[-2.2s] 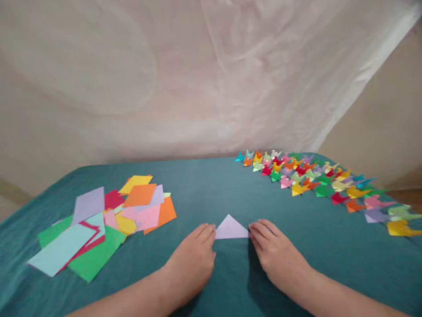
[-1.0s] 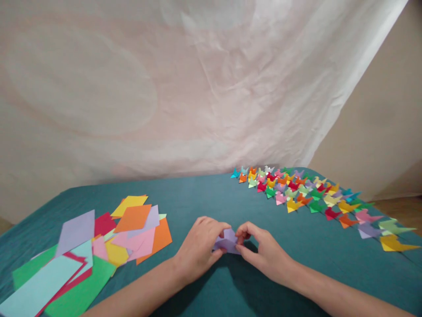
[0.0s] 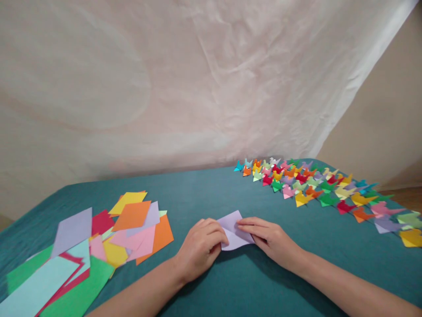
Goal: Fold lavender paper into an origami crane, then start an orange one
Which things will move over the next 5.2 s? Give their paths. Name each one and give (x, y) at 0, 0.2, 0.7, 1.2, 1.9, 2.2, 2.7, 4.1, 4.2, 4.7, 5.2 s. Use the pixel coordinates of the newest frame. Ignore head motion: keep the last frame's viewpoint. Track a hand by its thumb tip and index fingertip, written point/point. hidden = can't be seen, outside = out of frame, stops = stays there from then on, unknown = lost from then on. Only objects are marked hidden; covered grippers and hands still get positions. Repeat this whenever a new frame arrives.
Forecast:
left hand: (220, 240)/(229, 246) (226, 245)/(229, 244) (225, 236)/(225, 239) (222, 233)/(225, 222) (251, 297)/(246, 242) (250, 294)/(245, 242) (251, 291)/(246, 241) (222, 255)/(233, 236) (221, 255)/(233, 235) (224, 256)/(232, 237) (227, 259)/(233, 238)
right hand: (252, 233)/(236, 231) (251, 234)/(237, 232) (247, 237)/(244, 242) (245, 227)/(246, 234) (245, 227)/(244, 232) (244, 224)/(238, 225) (243, 218)/(245, 226) (243, 225)/(239, 225) (244, 226)/(238, 231) (241, 244)/(232, 243) (242, 246)/(235, 244)

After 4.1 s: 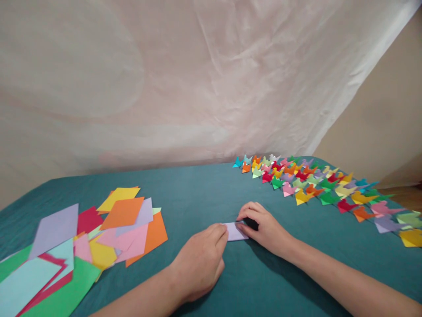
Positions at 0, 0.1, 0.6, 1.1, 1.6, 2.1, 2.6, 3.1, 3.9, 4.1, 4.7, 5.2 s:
left hand: (219, 256)/(231, 236) (218, 257)/(231, 235) (221, 258)/(231, 237) (224, 261)/(231, 238) (223, 260)/(231, 237) (220, 261)/(235, 242) (218, 253)/(226, 242) (214, 254)/(220, 245) (226, 245)/(226, 223) (225, 244)/(227, 225) (225, 241)/(232, 229) (225, 242)/(231, 239)
right hand: (241, 225)/(238, 224) (243, 226)/(236, 231) (240, 245)/(230, 244) (241, 247)/(233, 245) (252, 244)/(248, 247) (246, 246)/(241, 243) (246, 248)/(239, 242) (249, 242)/(247, 244) (240, 238)/(238, 227) (241, 235)/(240, 235) (245, 231)/(236, 237) (243, 227)/(238, 236)

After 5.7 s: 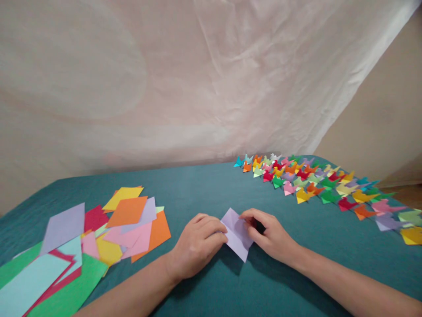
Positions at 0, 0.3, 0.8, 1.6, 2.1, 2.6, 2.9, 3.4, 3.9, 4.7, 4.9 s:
small creased lavender paper: (237, 234) (233, 230) (232, 228) (230, 221) stops
left hand: (224, 238)/(228, 242) (219, 229)/(222, 232) (221, 239)/(225, 239) (221, 225)/(224, 225) (244, 274)/(243, 231) (244, 272)/(241, 229) (242, 270)/(239, 231) (242, 269)/(240, 231) (239, 262)/(237, 227) unknown
right hand: (248, 227)/(240, 225) (248, 228)/(237, 229) (252, 226)/(238, 229) (241, 220)/(245, 231) (240, 218)/(247, 226) (241, 217)/(237, 209) (240, 218)/(235, 214) stops

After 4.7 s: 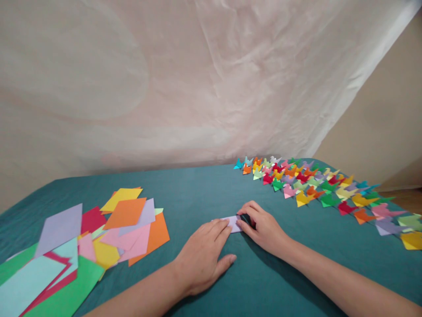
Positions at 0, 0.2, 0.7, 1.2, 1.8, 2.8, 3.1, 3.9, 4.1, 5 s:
right hand: (242, 222)/(238, 218) (241, 222)/(237, 218) (241, 229)/(233, 228) (243, 240)/(230, 230) (244, 244)/(230, 232) (250, 236)/(244, 235) (245, 235)/(235, 231) (243, 240)/(238, 233) (244, 239)/(239, 234) (232, 234)/(227, 215)

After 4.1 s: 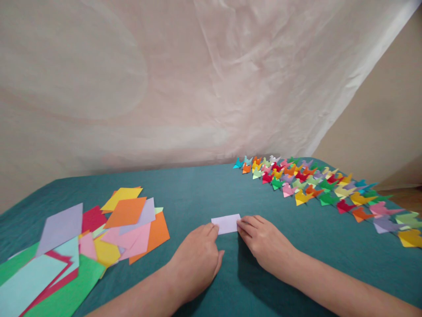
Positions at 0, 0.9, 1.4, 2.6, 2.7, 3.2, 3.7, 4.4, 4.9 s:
left hand: (223, 252)/(221, 233) (214, 232)/(214, 232) (215, 218)/(208, 205) (212, 223)/(218, 229) (212, 223)/(218, 229) (212, 224)/(218, 229) (213, 224)/(218, 231) (215, 219)/(219, 217) (219, 220)/(219, 212)
right hand: (244, 237)/(238, 232) (231, 233)/(226, 214) (224, 219)/(228, 224) (233, 221)/(229, 213) (233, 220)/(231, 210) (233, 220)/(232, 207) (232, 220)/(230, 211) (232, 218)/(225, 212) (236, 218)/(225, 209)

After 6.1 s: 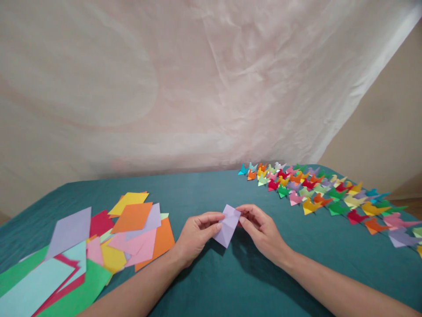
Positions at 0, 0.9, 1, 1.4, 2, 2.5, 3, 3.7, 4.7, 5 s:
small creased lavender paper: (228, 226) (226, 228) (226, 227) (228, 228) (230, 232) (230, 234) (233, 237) (228, 233) (226, 239) (226, 245)
left hand: (224, 227)/(226, 219) (225, 229)/(227, 220) (225, 229)/(227, 219) (226, 230)/(230, 220) (227, 233)/(228, 226) (231, 236)/(231, 227) (227, 233)/(229, 235) (223, 224)/(222, 229) (224, 227)/(226, 226) (227, 231)/(229, 235)
right hand: (242, 219)/(237, 213) (237, 228)/(229, 221) (236, 228)/(228, 222) (238, 227)/(227, 220) (236, 229)/(232, 223) (237, 227)/(231, 226) (236, 230)/(231, 233) (238, 225)/(233, 220) (232, 230)/(234, 238) (232, 233)/(234, 243)

